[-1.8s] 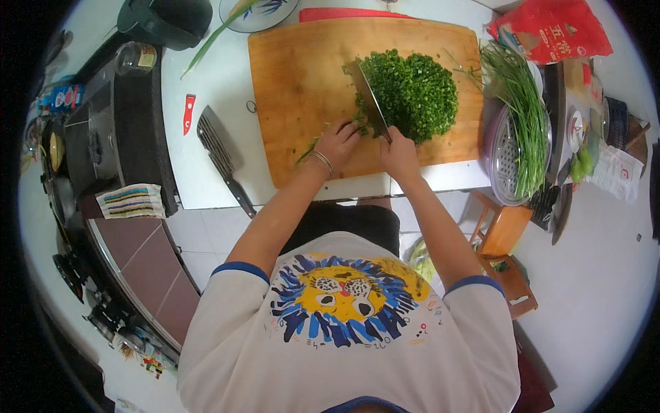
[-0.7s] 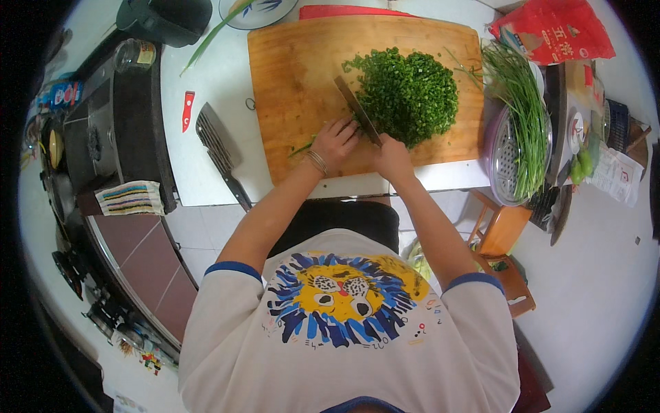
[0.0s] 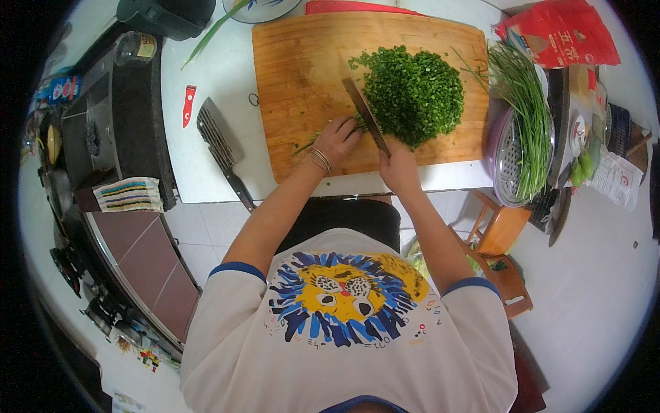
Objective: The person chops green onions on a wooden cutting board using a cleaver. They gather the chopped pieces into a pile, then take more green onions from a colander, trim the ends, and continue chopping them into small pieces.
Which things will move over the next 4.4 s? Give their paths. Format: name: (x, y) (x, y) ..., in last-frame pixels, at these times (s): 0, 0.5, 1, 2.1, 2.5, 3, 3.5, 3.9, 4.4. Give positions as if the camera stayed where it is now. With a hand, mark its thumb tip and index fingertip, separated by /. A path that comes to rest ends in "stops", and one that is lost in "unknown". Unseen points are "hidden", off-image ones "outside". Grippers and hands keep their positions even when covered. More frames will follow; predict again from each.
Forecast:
cleaver with dark blade: (365, 114) (348, 92) (359, 116) (363, 112) (352, 123) (352, 110) (372, 109) (364, 113) (366, 85)
small bunch of green onion stalks: (330, 136) (330, 137) (330, 137) (331, 137) (329, 138) (330, 140) (342, 132) stops
right hand: (381, 152)/(386, 154) (370, 133)/(374, 132) (378, 153)/(383, 154) (380, 151)/(385, 153) (374, 160)/(379, 160) (378, 143)/(380, 143) (390, 150)/(395, 152) (389, 154)/(390, 150) (384, 129)/(389, 127)

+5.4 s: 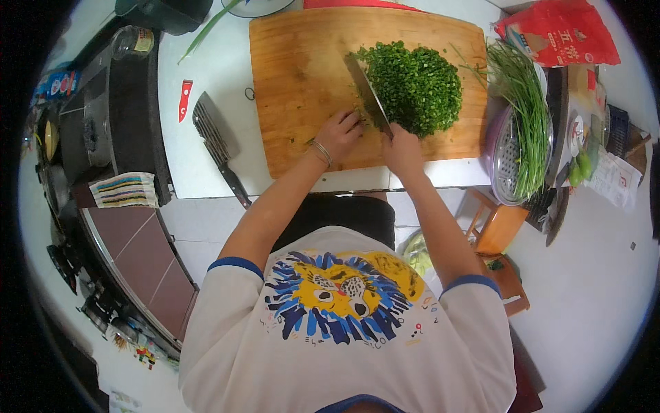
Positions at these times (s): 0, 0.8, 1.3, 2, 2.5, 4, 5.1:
cleaver with dark blade: (368, 93) (361, 81) (370, 106) (367, 69) (372, 107) (357, 103) (364, 110)
right hand: (383, 133)/(387, 133) (375, 123)/(379, 122) (388, 146)/(393, 146) (379, 116)/(383, 115) (389, 148)/(395, 152) (379, 145)/(381, 142) (384, 151)/(383, 146)

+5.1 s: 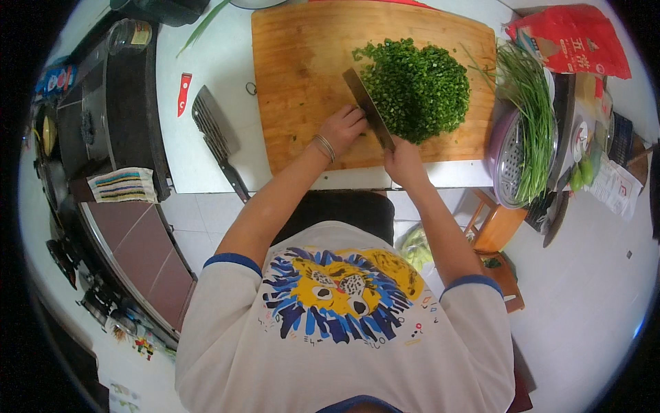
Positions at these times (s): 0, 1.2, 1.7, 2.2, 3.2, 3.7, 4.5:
cleaver with dark blade: (368, 106) (359, 106) (371, 82) (364, 105) (364, 99) (350, 102) (353, 107)
right hand: (388, 149)/(387, 145) (383, 149)/(384, 147) (384, 125)/(386, 123) (383, 146)/(387, 147) (382, 140)/(385, 139) (375, 145)/(377, 142) (377, 148)/(380, 148)

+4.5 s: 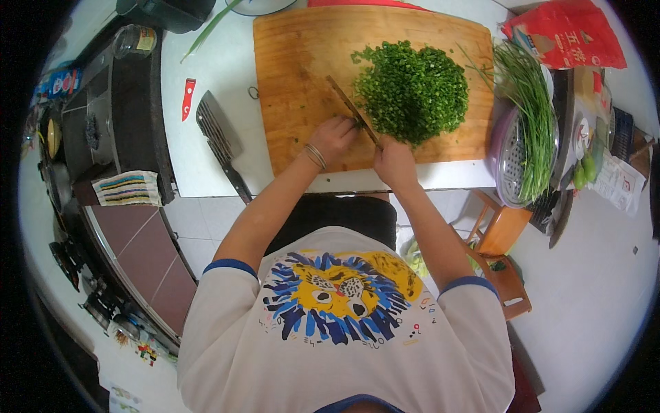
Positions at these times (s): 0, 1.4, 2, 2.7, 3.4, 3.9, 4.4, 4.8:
cleaver with dark blade: (354, 110) (371, 85) (352, 98) (352, 107) (348, 113) (367, 96) (344, 86) (344, 105)
right hand: (379, 150)/(381, 150) (381, 127)/(384, 127) (373, 140)/(376, 139) (374, 149)/(376, 147) (371, 151)/(374, 152) (380, 138)/(384, 138) (367, 135)/(370, 132) (370, 147)/(373, 144)

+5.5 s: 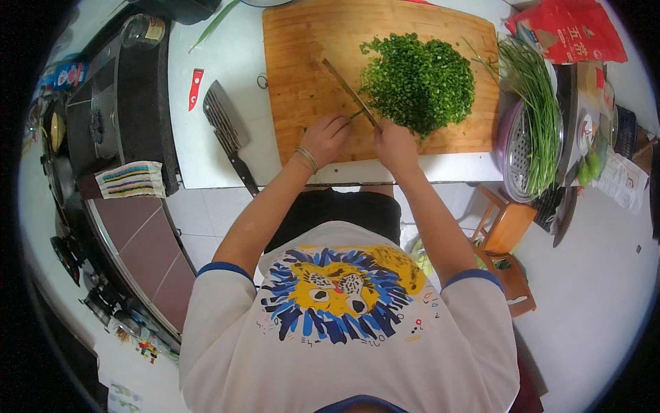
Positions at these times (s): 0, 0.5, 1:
cleaver with dark blade: (351, 93) (352, 72) (346, 92)
right hand: (380, 133)/(382, 133) (370, 116)/(375, 114) (375, 132)/(380, 134)

